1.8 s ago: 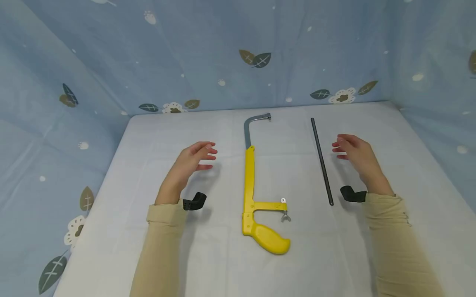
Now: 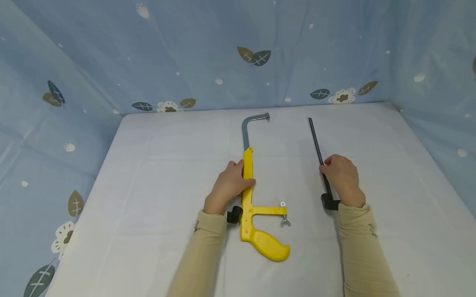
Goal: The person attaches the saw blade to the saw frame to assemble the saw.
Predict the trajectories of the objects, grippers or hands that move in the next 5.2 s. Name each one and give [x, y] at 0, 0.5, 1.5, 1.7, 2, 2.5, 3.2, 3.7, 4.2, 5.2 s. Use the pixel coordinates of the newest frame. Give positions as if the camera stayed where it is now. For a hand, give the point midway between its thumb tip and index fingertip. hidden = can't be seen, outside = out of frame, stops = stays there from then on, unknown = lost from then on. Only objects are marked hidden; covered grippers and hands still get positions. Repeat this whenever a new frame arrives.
thin dark saw blade: [321, 161] [324, 161] [323, 160] [322, 153] [313, 148] [290, 153] [278, 160] stops
right hand: [325, 168] [328, 169] [327, 166] [324, 160] [314, 151] [291, 155] [278, 161] stops

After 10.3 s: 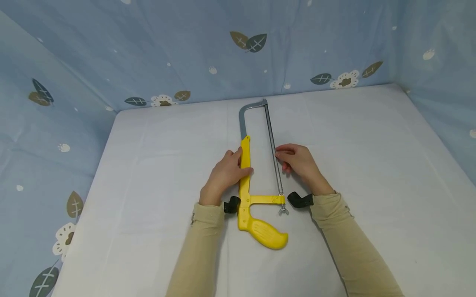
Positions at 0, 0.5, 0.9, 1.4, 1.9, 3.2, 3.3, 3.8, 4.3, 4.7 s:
right hand: [276, 151] [278, 151] [279, 155] [275, 179] [282, 205] [287, 218] [287, 219] stops

